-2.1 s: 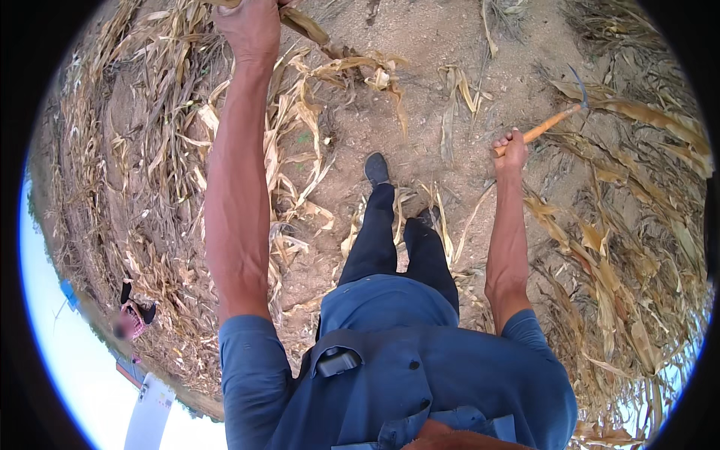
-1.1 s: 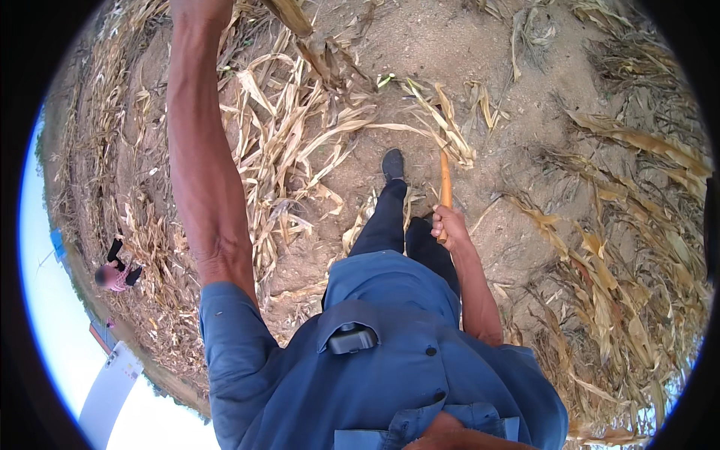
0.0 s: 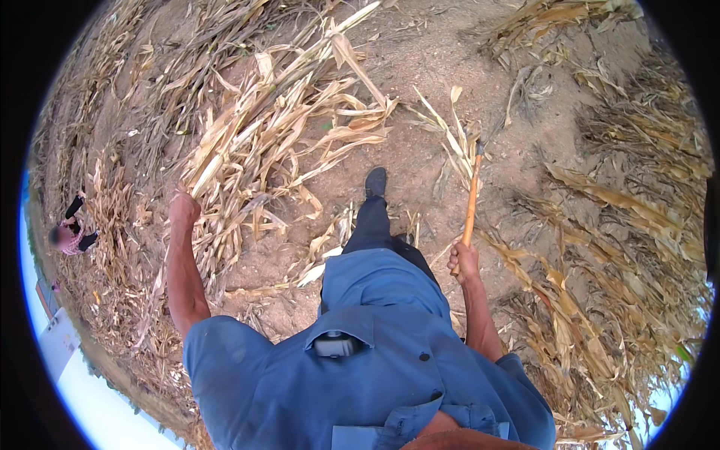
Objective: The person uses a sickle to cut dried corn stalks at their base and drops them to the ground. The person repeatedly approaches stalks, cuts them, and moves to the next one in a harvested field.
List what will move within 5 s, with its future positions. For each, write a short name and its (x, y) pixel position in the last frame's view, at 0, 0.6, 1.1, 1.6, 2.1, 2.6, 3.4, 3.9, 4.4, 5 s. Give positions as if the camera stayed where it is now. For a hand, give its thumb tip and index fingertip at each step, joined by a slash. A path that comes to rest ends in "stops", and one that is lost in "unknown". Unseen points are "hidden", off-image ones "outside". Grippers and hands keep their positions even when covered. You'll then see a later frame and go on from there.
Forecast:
sickle with wooden handle: (472, 200) (495, 200) (447, 169) (397, 157) (463, 274) (460, 296) (477, 264) (461, 281) (480, 264) (478, 212)
dried corn stalk: (253, 107) (261, 127) (302, 88) (302, 88) hidden hidden hidden hidden hidden hidden
dried corn stalk with ear: (619, 202) (619, 202) (619, 202) (619, 202) (619, 202) (619, 202) (559, 283) (601, 300) (466, 142) (342, 101)
left hand: (194, 199)/(190, 200) (191, 206)/(180, 202) (312, 249)/(302, 241) (291, 225)/(284, 217) (378, 162)/(373, 151) (542, 316)/(567, 302) (573, 318)/(577, 310) (600, 299)/(602, 288) (352, 153)/(346, 144) (323, 194)/(318, 193)
right hand: (456, 244)/(457, 244) (474, 229)/(474, 233) (419, 163)/(419, 168) (376, 178)/(378, 181) (444, 263)/(443, 269) (447, 284)/(444, 289) (457, 265)/(456, 268) (446, 288)/(447, 294) (466, 266)/(470, 272) (463, 224)/(466, 230)

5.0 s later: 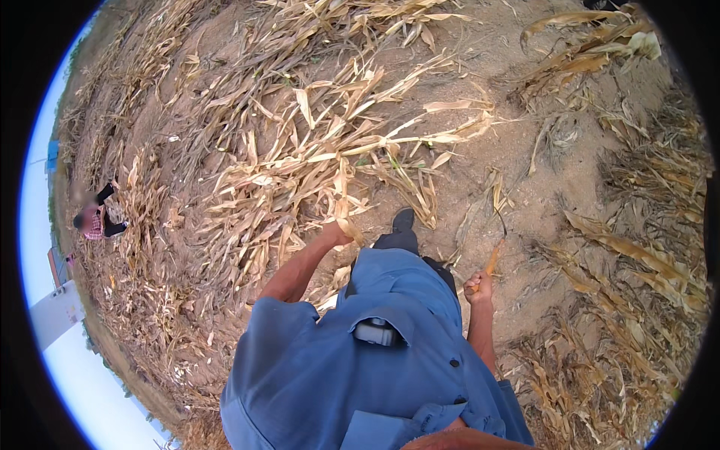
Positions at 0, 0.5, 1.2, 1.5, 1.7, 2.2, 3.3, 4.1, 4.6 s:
sickle with wooden handle: (493, 259) (456, 241) (391, 72) (455, 128) (484, 195) (498, 329) (537, 328) (578, 375) (551, 341)
dried corn stalk with ear: (377, 144) (386, 146) (326, 55) (392, 90) stops
ear of corn in husk: hidden hidden hidden hidden hidden hidden hidden (558, 285) (427, 230)
left hand: (353, 231)/(349, 230) (359, 241)/(354, 236) (354, 271)/(353, 272) (353, 258)/(351, 259) (348, 253)/(348, 255) (374, 183)/(373, 185) (645, 329)/(645, 324) (550, 286)/(540, 276) (423, 254)/(413, 255)
right hand: (479, 270)/(481, 275) (447, 239)/(450, 244) (382, 100)/(386, 102) (435, 134)/(436, 136) (470, 197)/(470, 201) (489, 312)/(487, 315) (515, 324)/(514, 325) (533, 362)/(533, 364) (534, 343)/(533, 348)

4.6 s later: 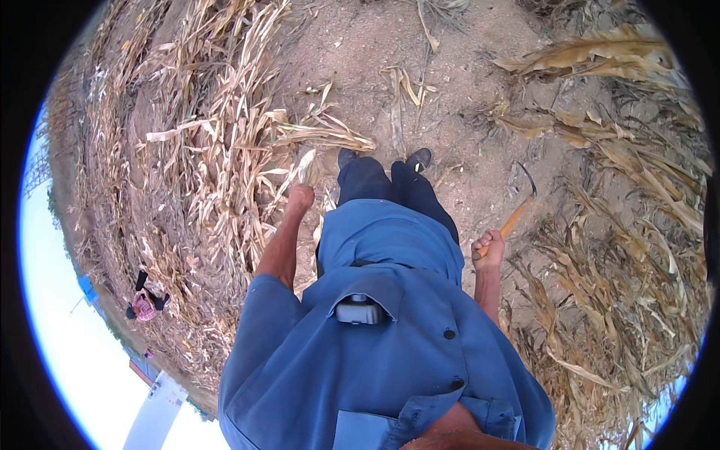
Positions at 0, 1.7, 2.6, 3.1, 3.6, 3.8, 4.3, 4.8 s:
sickle with wooden handle: (514, 218) (480, 185) (551, 131) (530, 142) (513, 162) (486, 148) (477, 155) (470, 177)
dried corn stalk with green leaves: (577, 117) (577, 117) (577, 117) (604, 68) (585, 81) (580, 79) (545, 38) outside
left hand: (313, 190)/(308, 196) (306, 148)/(309, 152) (397, 111)/(396, 98) (594, 135)/(599, 104) (588, 132)/(596, 117) (584, 127)/(591, 116) (564, 87)/(566, 71) outside
right hand: (491, 229)/(491, 236) (449, 195)/(450, 199) (471, 163)/(475, 166) (449, 197)/(454, 201) (464, 170)/(463, 174) (456, 150)/(456, 155) (445, 159)/(448, 163) (446, 186)/(450, 190)

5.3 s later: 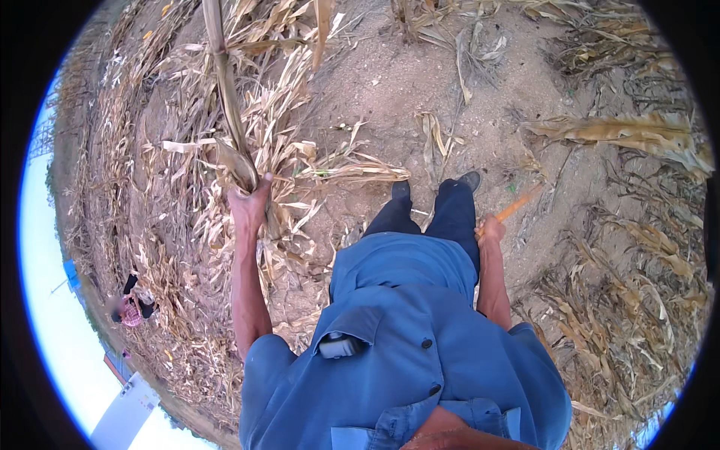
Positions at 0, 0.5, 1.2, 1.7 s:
sickle with wooden handle: (513, 208) (540, 178) (509, 122) outside
dried corn stalk with green leaves: (228, 96) (323, 173) (348, 112) (352, 66)
left hand: (269, 177)/(261, 180) (329, 300)/(323, 297) (333, 319)/(327, 321) (337, 301)/(331, 301)
right hand: (488, 215)/(488, 219) (510, 196)/(510, 201) (470, 191)/(474, 190) (459, 72)/(468, 70)

